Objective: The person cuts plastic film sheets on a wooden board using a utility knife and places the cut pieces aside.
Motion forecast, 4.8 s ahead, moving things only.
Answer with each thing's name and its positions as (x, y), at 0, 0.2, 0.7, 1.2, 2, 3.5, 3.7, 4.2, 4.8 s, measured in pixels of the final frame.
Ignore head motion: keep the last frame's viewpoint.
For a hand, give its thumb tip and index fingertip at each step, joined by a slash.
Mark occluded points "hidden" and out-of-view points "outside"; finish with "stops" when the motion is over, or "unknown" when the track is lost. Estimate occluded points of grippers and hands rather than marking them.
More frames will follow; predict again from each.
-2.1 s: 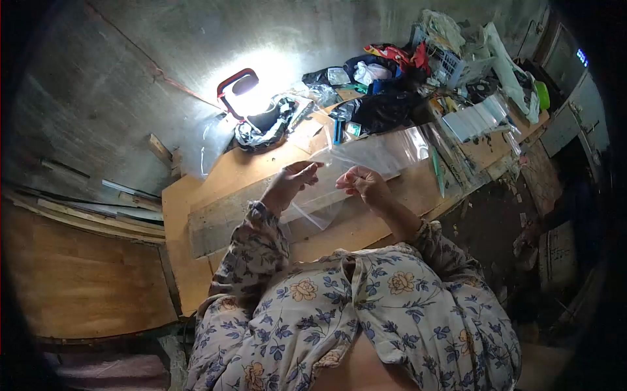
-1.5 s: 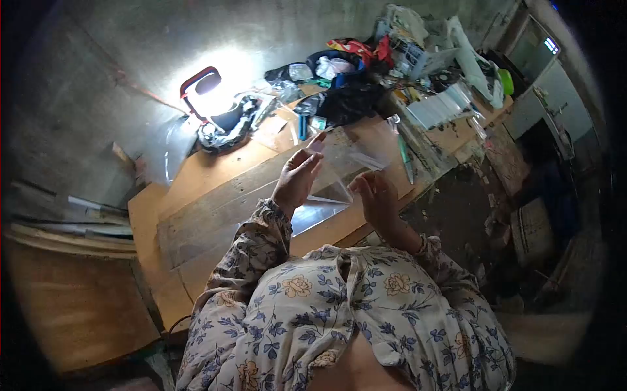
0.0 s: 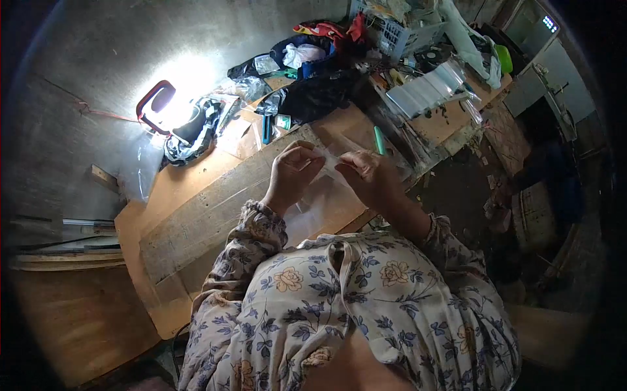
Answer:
blue utility knife: (266, 129) (266, 129) (266, 129) (266, 129) (266, 129) (266, 129) (266, 129) (266, 129) (272, 114)
long clear plastic film strip: (323, 186) (324, 185) (320, 154) (282, 166) (265, 187) (241, 197) (236, 201) stops
left hand: (321, 161)/(320, 161) (321, 160)/(318, 159) (327, 160)/(332, 148) (260, 159)/(259, 164) (248, 173)/(249, 182) (260, 162)/(260, 153) (292, 165)/(293, 151) stops
right hand: (339, 166)/(342, 158) (339, 164)/(341, 157) (332, 125)/(330, 119) (311, 122)/(310, 127) (291, 153)/(292, 157) (297, 161)/(282, 145) (297, 160)/(282, 143) (282, 143)/(279, 128) (272, 118)/(266, 117)

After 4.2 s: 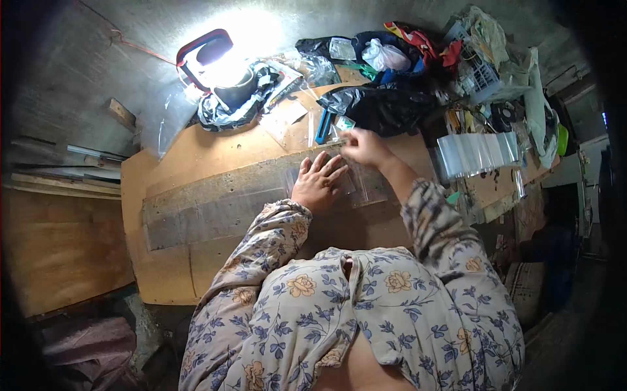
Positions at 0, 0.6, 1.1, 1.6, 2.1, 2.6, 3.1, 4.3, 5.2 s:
blue utility knife: (323, 126) (339, 116) (376, 156) (384, 179) (370, 189) (364, 192) (364, 187) (378, 224) (369, 152)
long clear plastic film strip: (269, 195) (267, 195) (268, 196) (260, 200) (265, 200) (263, 199) (259, 199) (252, 204) (253, 204)
right hand: (340, 154)/(341, 134) (339, 121)/(332, 116) (377, 143)/(373, 139) (387, 181)/(390, 169) (383, 203)/(377, 186) (372, 202)/(369, 193) (365, 189)/(369, 184) (378, 240)/(381, 217) (362, 158)/(371, 140)

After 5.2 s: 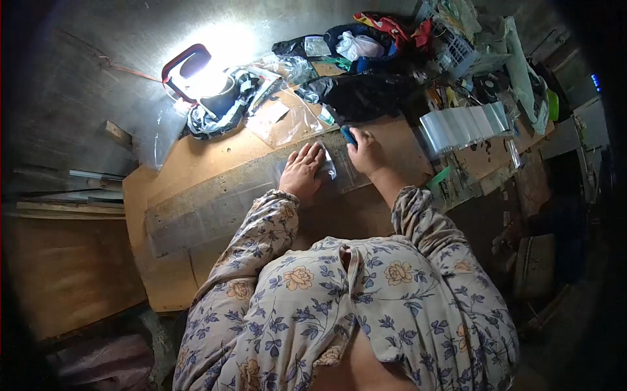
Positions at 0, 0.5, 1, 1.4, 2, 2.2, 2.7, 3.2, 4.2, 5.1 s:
blue utility knife: (350, 138) (390, 113) (295, 163) (284, 209) (261, 183) (193, 180) (213, 209) (229, 213) (227, 164) (277, 174)
long clear plastic film strip: (245, 200) (214, 213) (215, 221) (193, 207) (181, 217) (178, 228) (174, 241) (194, 244) (203, 224) (222, 221)
cut clear plastic piece: hidden (347, 116) (397, 140) stops
left hand: (322, 172)/(320, 149) (240, 162)/(245, 156) (285, 177)/(288, 174) (170, 180)/(228, 165) (151, 198)/(171, 184) (152, 209)/(176, 203) (171, 243)/(165, 233) (183, 222)/(181, 221) (202, 225)/(199, 223) (208, 210)/(208, 208)
right hand: (344, 144)/(351, 126) (385, 128)/(394, 113) (279, 177)/(289, 169) (263, 225)/(266, 222) (264, 221)/(248, 198) (193, 211)/(192, 194) (191, 222)/(198, 215) (214, 223)/(220, 217) (223, 184)/(231, 185) (270, 188)/(276, 191)

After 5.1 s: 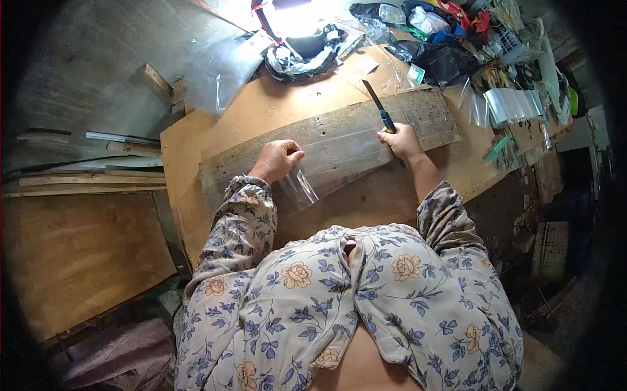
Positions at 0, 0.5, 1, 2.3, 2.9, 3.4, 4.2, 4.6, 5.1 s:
blue utility knife: (386, 119) (373, 118) (358, 129) (406, 182) (403, 180) (406, 182) (385, 157) (359, 117) (391, 68)
long clear plastic film strip: (318, 168) (309, 166) (304, 160) (286, 160) (284, 158) (283, 157) (283, 156) (280, 155) (252, 174)
left hand: (302, 155)/(299, 153) (291, 147)/(285, 155) (287, 146)/(277, 149) (360, 151)/(366, 131) (362, 152)/(366, 131) (359, 151)/(362, 127) (361, 154)/(360, 124) (346, 134)/(337, 104) (305, 169)/(296, 140)
right hand: (378, 133)/(382, 137) (368, 133)/(374, 134) (362, 134)/(363, 129) (408, 194)/(410, 176) (406, 191)/(406, 174) (410, 195)/(410, 177) (388, 166)/(389, 152) (353, 131)/(366, 113) (384, 74)/(391, 77)

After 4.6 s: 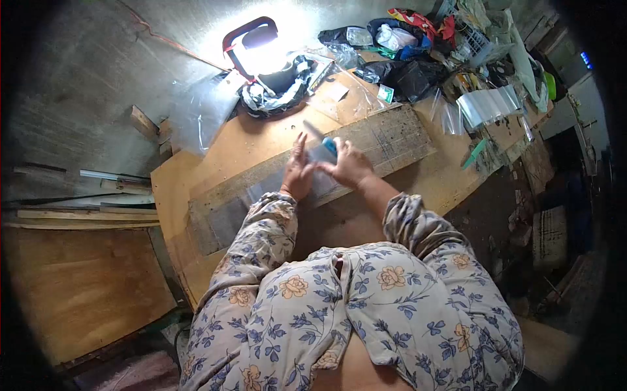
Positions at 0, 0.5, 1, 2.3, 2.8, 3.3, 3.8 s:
blue utility knife: (330, 146) (359, 93) (326, 136) (320, 156) (401, 152) (377, 133) (357, 142)
long clear plastic film strip: (260, 190) (236, 209) (236, 210) (262, 213) (299, 202) (301, 199) (315, 191)
cut clear plastic piece: (318, 161) (324, 152) (301, 145) (304, 119) stops
left hand: (319, 164)/(309, 136) (285, 200)/(274, 174) (285, 203)/(271, 174) (249, 239)/(250, 243) (254, 213)/(252, 209) (298, 194)/(298, 180) (306, 192)/(301, 189)
right hand: (326, 160)/(337, 141) (352, 100)/(360, 102) (322, 146)/(325, 131) (318, 167)/(326, 164) (394, 164)/(398, 165) (365, 148)/(363, 139) (340, 159)/(340, 151)

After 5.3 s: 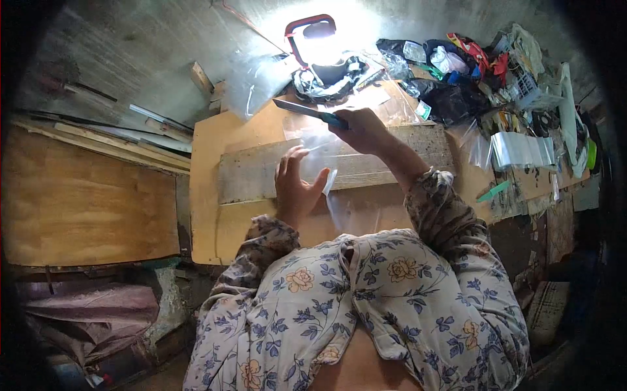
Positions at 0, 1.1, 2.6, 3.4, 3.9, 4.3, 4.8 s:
blue utility knife: (332, 120) (388, 146) (365, 152) (395, 204) (376, 183) (380, 162) (362, 141)
long clear plastic film strip: (318, 171) (316, 175) (306, 167) (288, 167) (289, 163) (286, 163) (253, 169)
left hand: (325, 172)/(312, 155) (294, 171)/(293, 169) (295, 155)/(293, 147) (360, 170)/(367, 152) (360, 170)/(365, 147) (360, 171)/(362, 144) (296, 158)/(291, 137)
right hand: (328, 128)/(333, 122) (377, 154)/(379, 155) (372, 164)/(364, 141) (392, 213)/(399, 194) (376, 194)/(380, 179) (381, 171)/(383, 160) (361, 149)/(368, 145)

